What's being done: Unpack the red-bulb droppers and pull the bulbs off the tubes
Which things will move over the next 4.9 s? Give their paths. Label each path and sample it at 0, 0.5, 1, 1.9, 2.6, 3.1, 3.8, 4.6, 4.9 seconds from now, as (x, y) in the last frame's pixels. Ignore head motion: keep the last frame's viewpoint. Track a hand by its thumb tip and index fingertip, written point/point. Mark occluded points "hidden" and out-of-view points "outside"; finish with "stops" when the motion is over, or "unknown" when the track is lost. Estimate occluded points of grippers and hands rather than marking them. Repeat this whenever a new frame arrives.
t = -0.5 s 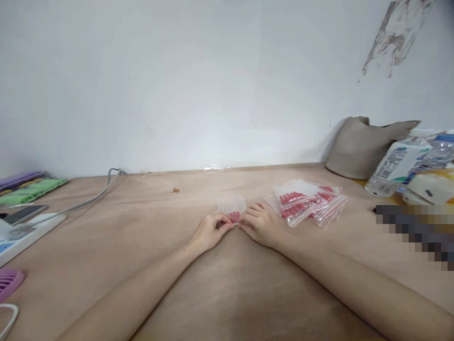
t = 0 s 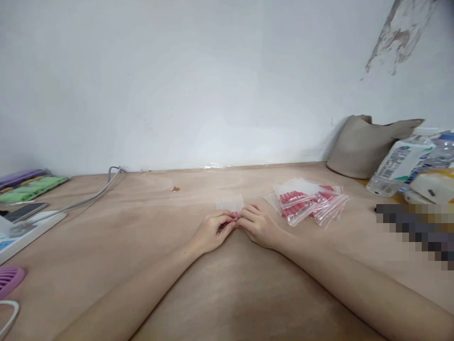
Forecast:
clear zip bag: (230, 207) (229, 208) (228, 224) stops
left hand: (235, 223)/(239, 226) (232, 225)/(236, 230) (218, 213)/(222, 210) (227, 225)/(229, 214) (228, 227)/(229, 211) (224, 222)/(227, 213) stops
right hand: (239, 224)/(237, 226) (237, 224)/(236, 227) (244, 235)/(248, 238) (246, 223)/(237, 215) (244, 218)/(237, 213) (239, 233)/(233, 217) (241, 229)/(237, 223) (242, 216)/(240, 214) (244, 232)/(240, 220)

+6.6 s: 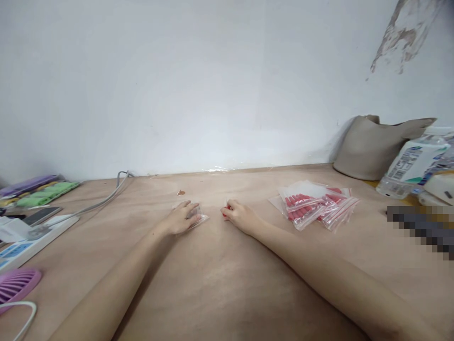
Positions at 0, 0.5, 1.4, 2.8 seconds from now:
pair of red-bulb droppers: (195, 225) (184, 220) (185, 227) (199, 232)
left hand: (202, 214)/(200, 205) (220, 218)/(222, 214) (191, 219)/(194, 209) (189, 228)/(187, 214)
right hand: (225, 215)/(224, 216) (225, 220)/(224, 212) (219, 226)/(218, 223) (200, 238)/(200, 235)

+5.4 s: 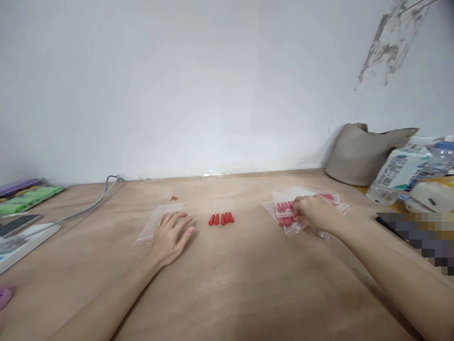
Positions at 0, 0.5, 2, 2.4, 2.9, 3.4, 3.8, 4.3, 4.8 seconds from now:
clear zip bag: (289, 203) (286, 196) (240, 248) (240, 247) (241, 249) (240, 249) (234, 248) (235, 244) (238, 247)
left hand: (191, 228)/(193, 219) (201, 234)/(206, 227) (220, 250)/(220, 254) (217, 246)/(219, 253) (221, 251)/(226, 247) (215, 248)/(219, 253) (211, 250)/(221, 250) (225, 247)/(228, 238) (227, 258)/(223, 249)
right hand: (300, 213)/(301, 218) (286, 197)/(281, 198) (225, 251)/(227, 257) (230, 246)/(229, 254) (229, 250)/(225, 254) (232, 247)/(230, 247) (242, 239)/(239, 234) (246, 247)/(247, 240) (244, 248)/(245, 241)

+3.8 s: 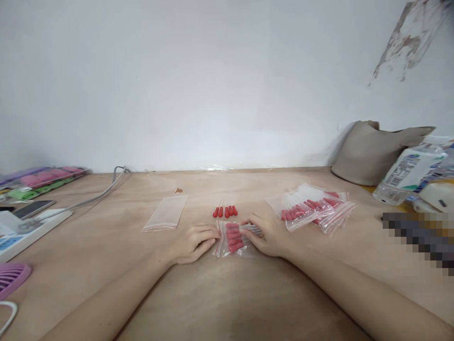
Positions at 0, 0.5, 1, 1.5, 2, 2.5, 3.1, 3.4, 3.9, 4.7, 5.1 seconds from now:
bunch of three red-bulb droppers: (237, 243) (236, 240) (236, 241) (231, 241) (230, 244) (219, 233) (187, 213) (193, 191) (210, 211) stops
left hand: (215, 240)/(224, 241) (229, 238)/(231, 230) (230, 248)/(226, 240) (230, 248)/(235, 241) (229, 250)/(232, 245) (211, 238)/(220, 234) (178, 212)/(183, 209) (191, 197)/(193, 191) (211, 217)/(213, 208) stops
right hand: (245, 231)/(242, 226) (249, 239)/(249, 232) stops

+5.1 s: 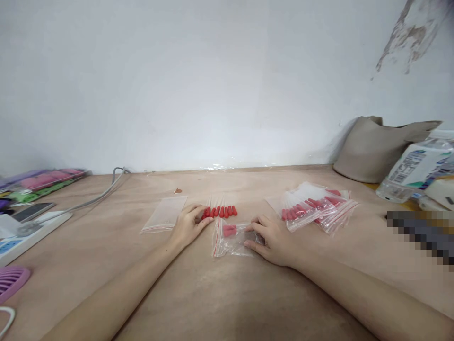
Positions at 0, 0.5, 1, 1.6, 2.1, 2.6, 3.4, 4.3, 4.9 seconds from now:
clear zip bag: (236, 239) (237, 241) (239, 244) (238, 240) (238, 240) (239, 240) (238, 240) (249, 240) (248, 247)
pair of red-bulb droppers: (233, 230) (232, 233) (230, 236) (213, 226) (185, 187) (211, 202) (213, 208) (205, 212) (205, 212)
left hand: (210, 216)/(210, 209) (230, 244)/(231, 229) (225, 242)/(227, 240) (207, 224)/(205, 221) (178, 191)/(178, 185) (204, 211)/(215, 207) (211, 212)/(215, 207) (221, 231)/(225, 226) (217, 244)/(230, 228)
right hand: (248, 243)/(247, 233) (248, 247)/(242, 232) (249, 247)/(240, 231) (248, 244)/(242, 230) (248, 244)/(242, 232) (248, 245)/(241, 232) (248, 245)/(241, 233) (264, 221)/(260, 218) (287, 223)/(278, 221)

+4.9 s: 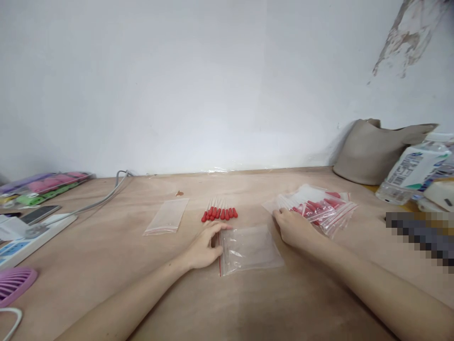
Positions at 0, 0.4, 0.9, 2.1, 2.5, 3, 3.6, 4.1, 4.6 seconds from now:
clear zip bag: (249, 249) (244, 251) (167, 205) (168, 212) stops
zip bag of red-bulb droppers: (279, 210) (267, 214) (266, 213) (235, 243) (230, 245) (224, 244) stops
left hand: (218, 246)/(231, 230) (228, 247)/(222, 245) (160, 211)/(157, 196) (228, 255)/(240, 237) (236, 242)/(243, 235) (237, 243)/(245, 239) (238, 242)/(246, 238) (237, 242)/(246, 239) (236, 243)/(242, 244)
right hand: (287, 225)/(278, 223) (277, 228)/(265, 220) (273, 228)/(264, 223) (261, 232)/(259, 232) (249, 237)/(250, 242) (244, 241)/(246, 244) (245, 242)/(246, 246) stops

